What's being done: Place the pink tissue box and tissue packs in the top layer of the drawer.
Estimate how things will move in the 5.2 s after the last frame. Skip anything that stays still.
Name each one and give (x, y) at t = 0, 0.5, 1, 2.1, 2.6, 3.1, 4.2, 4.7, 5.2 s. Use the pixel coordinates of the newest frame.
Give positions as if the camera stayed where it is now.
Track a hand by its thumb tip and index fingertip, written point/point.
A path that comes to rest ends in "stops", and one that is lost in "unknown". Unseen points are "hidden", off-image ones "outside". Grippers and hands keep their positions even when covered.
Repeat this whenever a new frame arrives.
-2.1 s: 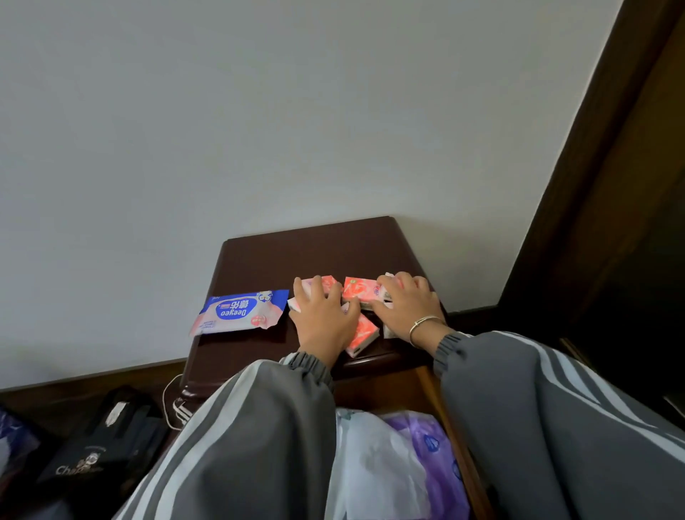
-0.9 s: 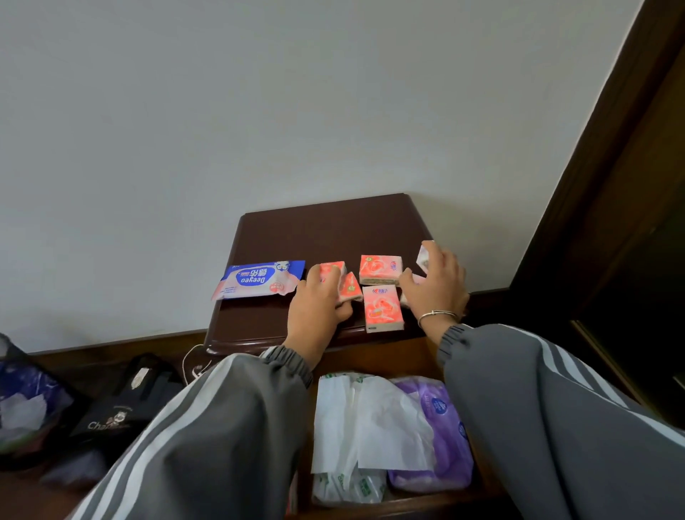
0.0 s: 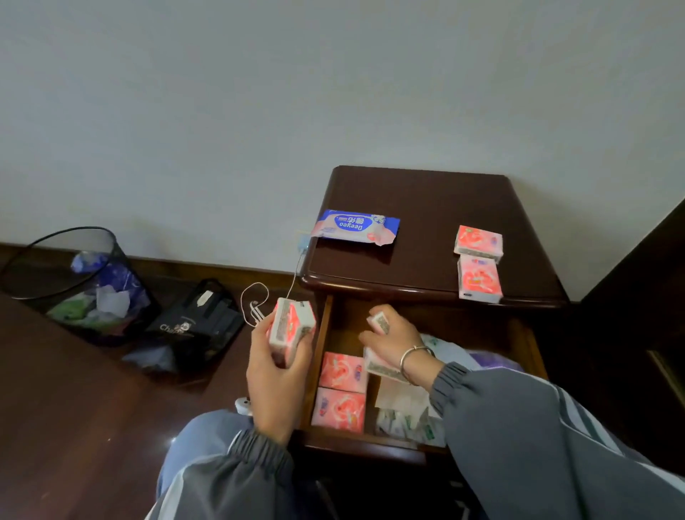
pink pocket tissue pack: (283, 325) (295, 324) (298, 329) (299, 329) (298, 327) (300, 329) (399, 359) (326, 338) (320, 346)
pink pocket tissue pack: (301, 327) (311, 327) (315, 333) (315, 331) (314, 328) (316, 332) (408, 399) (407, 356) (389, 318)
pair of pink pocket tissue packs: (381, 345) (386, 356) (392, 380) (371, 328) (356, 337) (352, 342) stops
left hand: (310, 335)/(283, 313) (319, 339)/(293, 312) (322, 339)/(295, 314) (323, 338)/(297, 314) (322, 336)/(297, 313) (324, 337)/(298, 315) (408, 414)/(414, 356) (340, 354)/(330, 329) (336, 358)/(326, 335)
right hand: (361, 332)/(367, 314) (383, 347)/(375, 304) (402, 387)/(386, 350) (376, 354)/(378, 323) (364, 336)/(363, 315) (373, 335)/(368, 314) (402, 375)/(396, 367) (412, 362)/(405, 339) (401, 310)/(400, 308)

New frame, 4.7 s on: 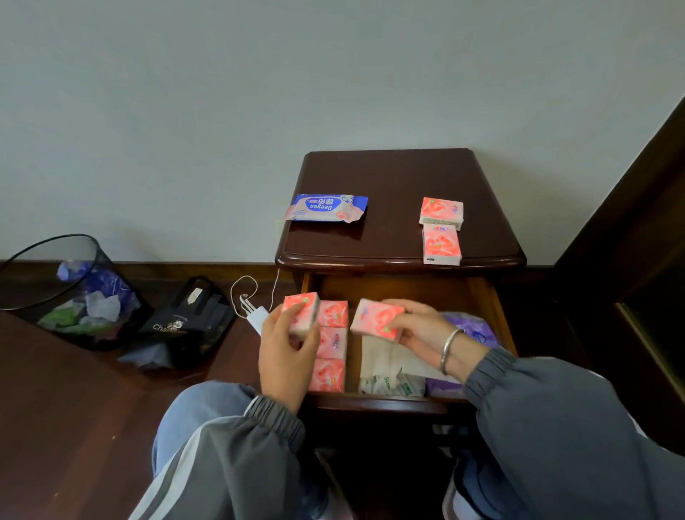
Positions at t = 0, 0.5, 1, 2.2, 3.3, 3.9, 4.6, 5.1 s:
pink pocket tissue pack: (302, 311) (297, 319) (300, 320) (360, 292) (330, 288) stops
pink pocket tissue pack: (378, 319) (364, 290) (329, 293) (329, 293) hidden hidden hidden hidden
pink pocket tissue pack: (441, 244) (441, 244) (441, 244) (441, 244) (441, 244) (441, 244) (469, 237) (466, 238)
left hand: (315, 323)/(304, 302) (312, 327)/(302, 308) (313, 329)/(304, 308) (331, 343)/(313, 309) (328, 346)/(318, 315) (334, 321)/(320, 291) (428, 218)/(424, 197) (439, 219)/(426, 212)
right hand: (384, 325)/(377, 306) (374, 281)/(375, 281) (362, 300)/(350, 296) (373, 288)/(373, 283) (348, 297)/(357, 280) (410, 270)/(411, 243) (468, 256)/(470, 233) (467, 259)/(468, 236)

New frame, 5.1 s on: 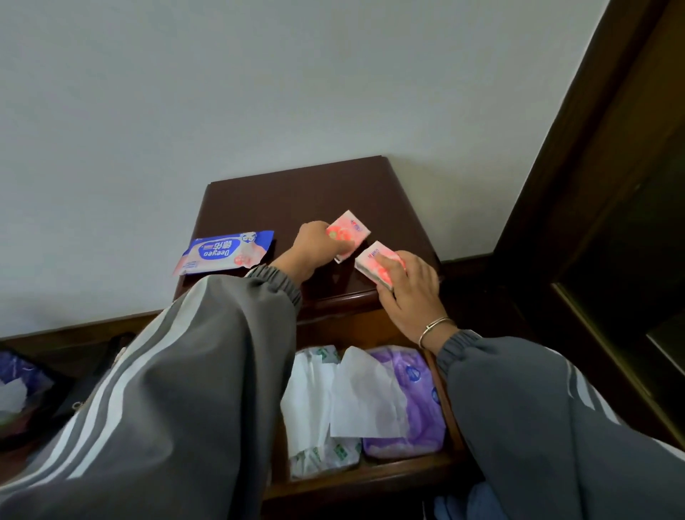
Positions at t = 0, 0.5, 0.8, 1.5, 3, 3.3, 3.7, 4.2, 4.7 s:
pink pocket tissue pack: (347, 234) (282, 340) (281, 428) (286, 441) (314, 362) (296, 351) (303, 350) (333, 356) (354, 367)
pink pocket tissue pack: (379, 265) (365, 283) (291, 399) (271, 420) (305, 347) (290, 339) (295, 338) (323, 342) (347, 353)
white and green soft tissue pack: (319, 411) (319, 411) (319, 411) (319, 411) (319, 411) (319, 411) (319, 411) (311, 393) (315, 389)
left hand: (351, 245)/(338, 237) (288, 341)/(283, 320) (257, 380)/(302, 378) (273, 409)/(260, 396) (243, 409)/(228, 384) (242, 414)/(227, 389) (276, 412)/(264, 380) (292, 407)/(290, 380) (316, 423)/(289, 385)
right hand: (384, 286)/(383, 259) (361, 300)/(367, 265) (289, 431)/(295, 371) (298, 414)/(290, 411) (313, 338)/(325, 344) (299, 327)/(311, 336) (307, 322)/(322, 334) (336, 330)/(345, 341) (360, 340)/(365, 353)

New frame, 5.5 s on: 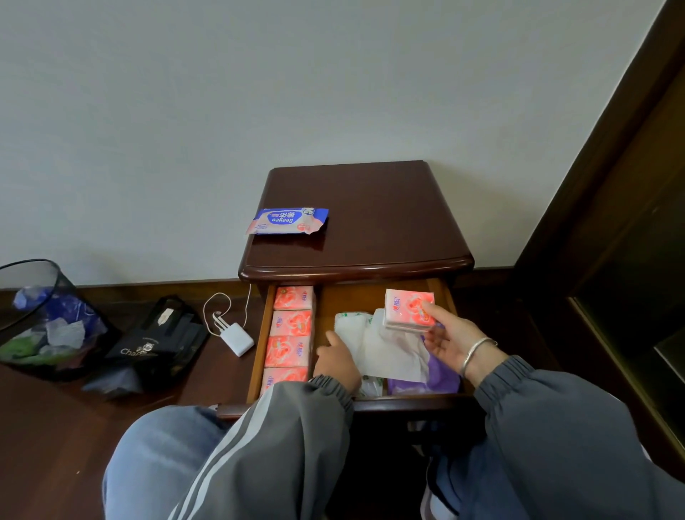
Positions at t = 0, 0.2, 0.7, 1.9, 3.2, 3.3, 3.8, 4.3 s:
pink pocket tissue pack: (409, 308) (409, 310) (372, 329) (330, 380) stops
white and green soft tissue pack: (358, 345) (357, 346) (271, 301) (282, 318) (406, 316) (408, 317) (405, 300) (409, 298)
left hand: (352, 378)/(323, 331) (350, 372)/(336, 350) (282, 318)/(268, 305) (293, 333)/(282, 316) (403, 323)/(375, 295) (410, 343)/(395, 306) (403, 329)/(406, 310) (405, 337)/(417, 303)
right hand: (416, 304)/(417, 314) (417, 306)/(417, 317) (379, 318)/(385, 322) (332, 324)/(332, 337) (458, 336)/(450, 322) stops

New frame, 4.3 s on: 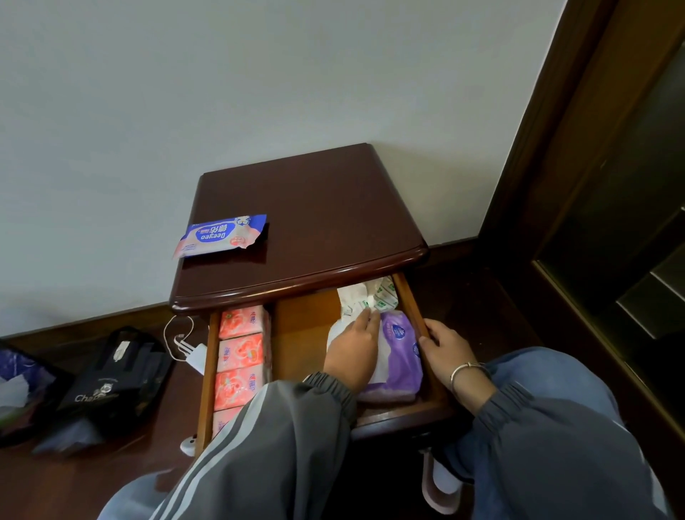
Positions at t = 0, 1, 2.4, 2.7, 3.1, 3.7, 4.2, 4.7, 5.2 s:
blue and pink wet wipes pack: (221, 235) (219, 233) (319, 355) (277, 350) (276, 352) (260, 365) (260, 365) hidden hidden
dark wooden drawer: (317, 365) (317, 365) (317, 365) (317, 365) (317, 365) (315, 368) (307, 348) (307, 303) (300, 300)
left hand: (368, 341)/(376, 302) (235, 257)/(224, 228) (227, 381)/(203, 361) (217, 388)/(209, 378) (218, 384)/(205, 368) (267, 449)/(213, 359) (246, 448)/(205, 341) (247, 325)/(213, 284) (242, 321)/(214, 284)
right hand: (420, 330)/(416, 316) (418, 327)/(416, 318) (341, 363)/(344, 347) (300, 359)/(299, 353) (283, 367)/(297, 352) (383, 478)/(356, 369) (386, 411)/(390, 295) (362, 305)/(380, 251) (361, 297)/(378, 251)

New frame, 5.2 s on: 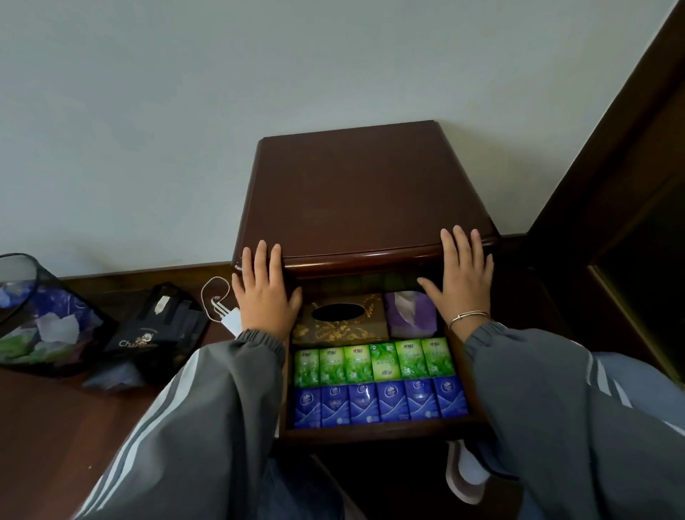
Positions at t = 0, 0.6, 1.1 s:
dark wooden drawer: (377, 365) (377, 362) (372, 335)
left hand: (298, 290)/(275, 250) (320, 427)/(329, 434) (284, 384)/(320, 390)
right hand: (420, 280)/(445, 235) (458, 394)/(432, 417) (468, 353)/(423, 368)

